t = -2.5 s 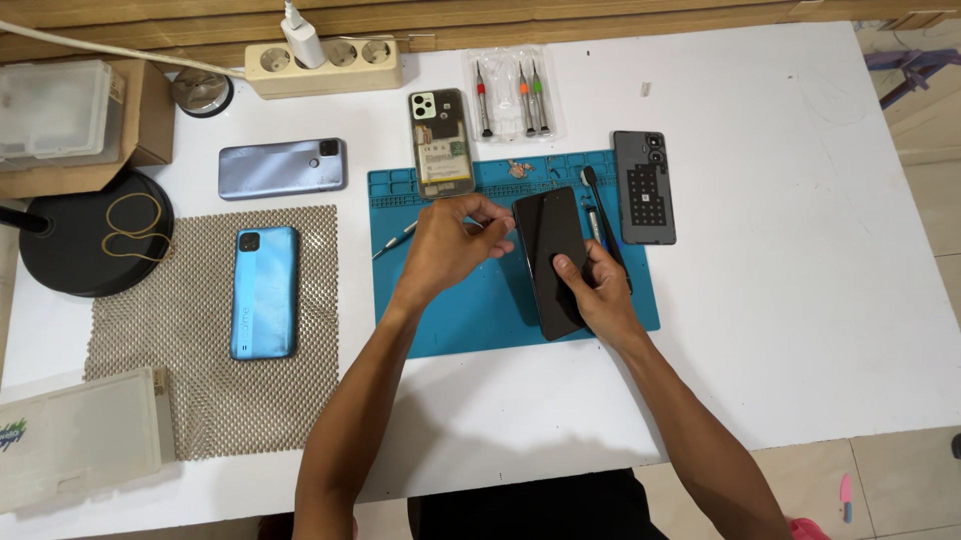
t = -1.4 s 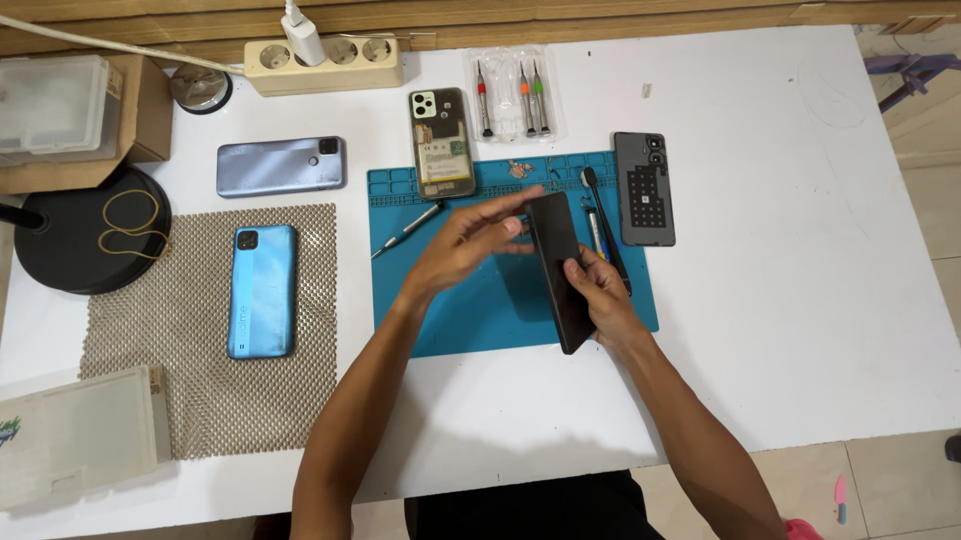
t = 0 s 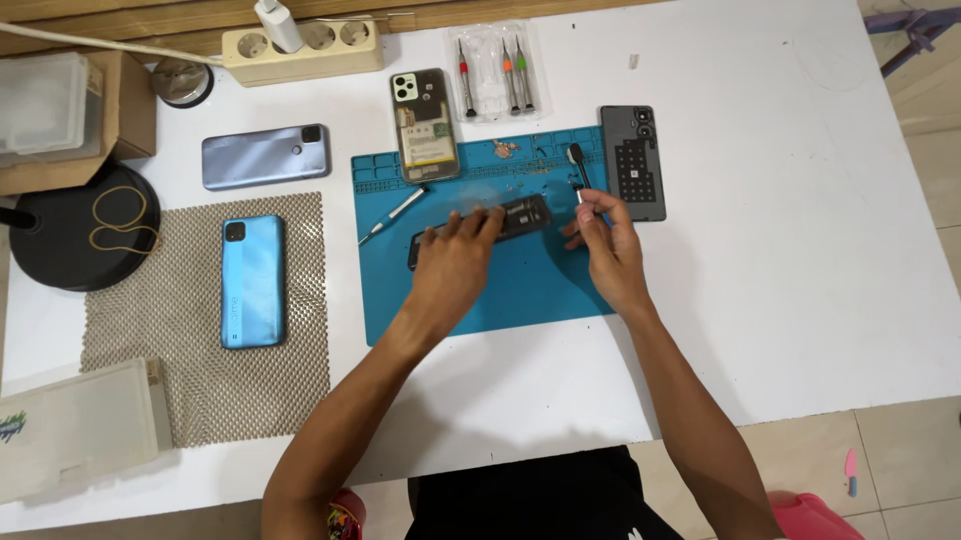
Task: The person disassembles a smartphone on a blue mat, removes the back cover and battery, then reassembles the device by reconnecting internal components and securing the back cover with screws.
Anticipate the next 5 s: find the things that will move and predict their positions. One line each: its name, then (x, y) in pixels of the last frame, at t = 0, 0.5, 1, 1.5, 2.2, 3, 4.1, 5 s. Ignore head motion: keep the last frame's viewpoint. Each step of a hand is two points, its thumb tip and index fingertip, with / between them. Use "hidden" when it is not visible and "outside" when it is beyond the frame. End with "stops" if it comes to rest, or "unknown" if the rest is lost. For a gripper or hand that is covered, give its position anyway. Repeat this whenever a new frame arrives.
black smartphone with open back: (480, 233) (487, 247) stops
silver screwdriver with blue band: (393, 214) (393, 214) (393, 214) (403, 209) (429, 229) (419, 202) (476, 191) (482, 193)
left hand: (477, 240)/(496, 204) (508, 272)/(505, 226) (500, 268)/(491, 234) (390, 219)/(396, 206) (435, 229)/(442, 209) (416, 206)/(387, 176) (488, 206)/(453, 159) (499, 211)/(468, 160)
right hand: (584, 215)/(577, 196) (603, 209)/(608, 193) (583, 228)/(589, 231) (569, 240)/(575, 234) (524, 206)/(526, 200) (528, 235)/(538, 228) (522, 238)/(529, 217) (521, 233)/(528, 213)

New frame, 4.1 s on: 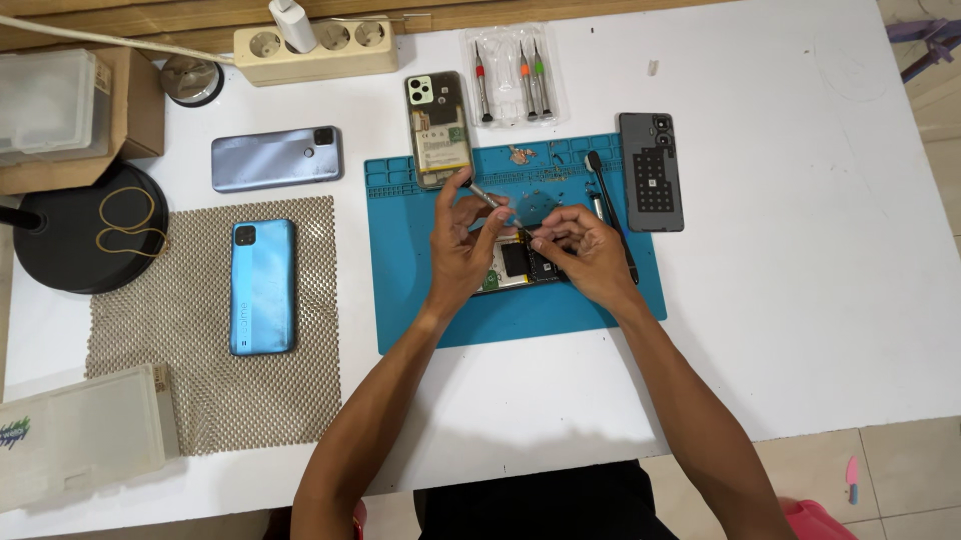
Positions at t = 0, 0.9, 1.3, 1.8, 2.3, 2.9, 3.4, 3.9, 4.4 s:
silver screwdriver with blue band: (494, 204) (502, 207) (519, 210) (525, 211) (528, 213) (531, 211) (530, 211) stops
left hand: (503, 216)/(468, 168) (514, 221)/(484, 170) (526, 225)/(520, 175) (526, 225)/(531, 179) (520, 228)/(541, 187) (531, 225)/(542, 183) (538, 233)/(541, 185) (531, 226)/(532, 176) (536, 236)/(530, 182)
right hand: (536, 247)/(543, 226) (534, 242)/(542, 222) (541, 244)/(538, 222) (544, 245)/(541, 219) (581, 209)/(585, 190) (565, 215)/(565, 207) (563, 215)/(565, 211) (564, 216)/(569, 215) (579, 208)/(590, 202)

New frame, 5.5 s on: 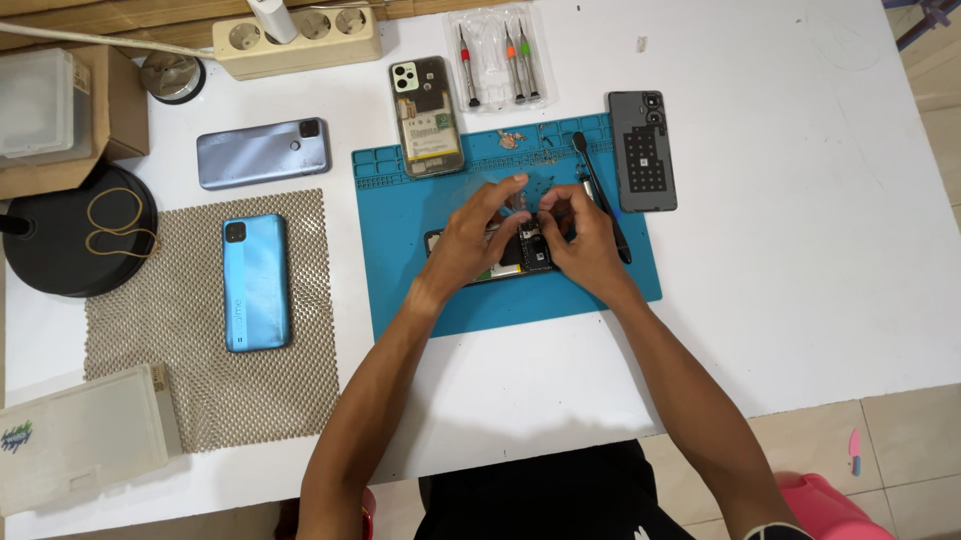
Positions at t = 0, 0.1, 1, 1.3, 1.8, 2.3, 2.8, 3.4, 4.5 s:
silver screwdriver with blue band: (521, 202) (522, 202) (519, 201) (517, 197) (516, 194) (517, 192) (516, 189) (516, 188) (504, 185)
left hand: (528, 222)/(525, 173) (527, 222)/(522, 173) (526, 222)/(520, 169) (526, 221)/(518, 167) (526, 218)/(516, 164) (524, 213)/(515, 160) (512, 204)/(514, 160) (510, 204)/(513, 157) (518, 207)/(483, 149)

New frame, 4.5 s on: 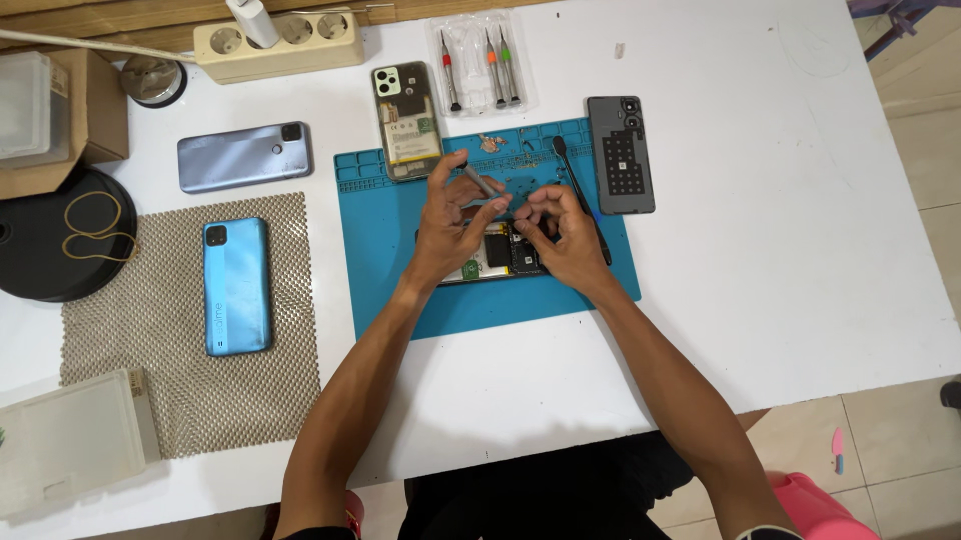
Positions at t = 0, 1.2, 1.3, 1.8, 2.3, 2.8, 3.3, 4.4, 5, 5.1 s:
silver screwdriver with blue band: (485, 186) (487, 186) (487, 187) (491, 188) (491, 190) (494, 194) (508, 212) (531, 233) (522, 220) (523, 221)
left hand: (500, 208)/(464, 150) (502, 210)/(467, 149) (502, 211)/(470, 150) (504, 212)/(474, 154) (506, 215)/(476, 157) (509, 217)/(481, 160) (516, 235)/(510, 180) (527, 257)/(544, 212) (523, 245)/(536, 197) (522, 247)/(536, 199)
right hand: (517, 228)/(532, 200) (520, 224)/(534, 198) (520, 224)/(534, 200) (518, 224)/(536, 203) (520, 223)/(539, 203) (517, 226)/(536, 204) (526, 240)/(529, 209) stops

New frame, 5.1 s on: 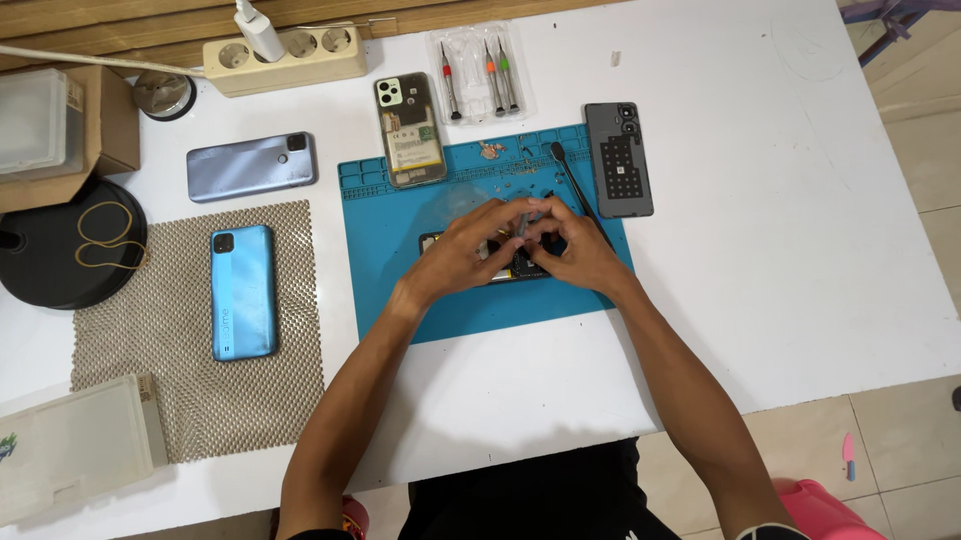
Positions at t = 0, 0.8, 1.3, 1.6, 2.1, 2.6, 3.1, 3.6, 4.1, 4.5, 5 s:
silver screwdriver with blue band: (524, 225) (519, 225) (521, 228) (518, 222) (521, 231) (515, 221) (518, 229) (515, 225) (509, 220) (506, 218) (439, 217)
silver screwdriver with yellow band: hidden (553, 204) (553, 204) (553, 204) (553, 204) (553, 204) (553, 204) hidden hidden hidden (581, 230)
left hand: (523, 250)/(536, 203) (524, 252)/(533, 202) (523, 254)/(531, 206) (522, 246)/(528, 199) (522, 259)/(530, 213) (519, 244)/(528, 197) (523, 253)/(534, 206) (521, 254)/(523, 206) (512, 244)/(517, 193) (511, 244)/(512, 194) (454, 234)/(418, 184)
right hand: (530, 249)/(528, 212) (528, 254)/(527, 219) (526, 272)/(523, 219) (519, 278)/(521, 224) (522, 283)/(518, 214) (517, 292)/(519, 223) (517, 298)/(518, 202) (514, 284)/(527, 190) (543, 222)/(556, 184) (545, 214)/(547, 199) (570, 211)/(572, 190)

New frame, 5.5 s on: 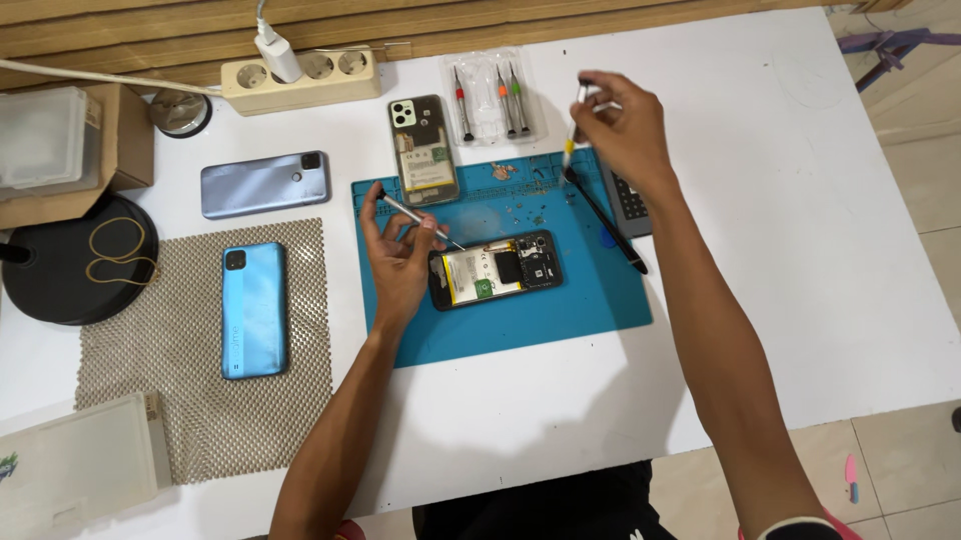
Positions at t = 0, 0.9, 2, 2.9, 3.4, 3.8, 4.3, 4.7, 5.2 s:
silver screwdriver with blue band: (420, 220) (433, 219) (433, 219) (439, 220) (392, 234) (396, 247) (406, 249) (421, 251) (421, 262)
silver screwdriver with yellow band: (575, 126) (497, 95) (489, 101) stops
left hand: (430, 224)/(377, 186) (443, 224)/(397, 180) (449, 231)/(404, 184) (459, 237)/(415, 185) (409, 242)/(349, 199) (420, 259)/(362, 219) (429, 262)/(376, 220) (434, 270)/(403, 217) (429, 286)/(418, 236)
right hand: (575, 108)/(580, 77) (493, 111)/(510, 115) (560, 192)/(558, 185) (551, 227)/(558, 223) (468, 267)/(463, 250) (453, 279)/(447, 243) (455, 277)/(454, 240) (455, 287)/(451, 245) (461, 293)/(442, 253)

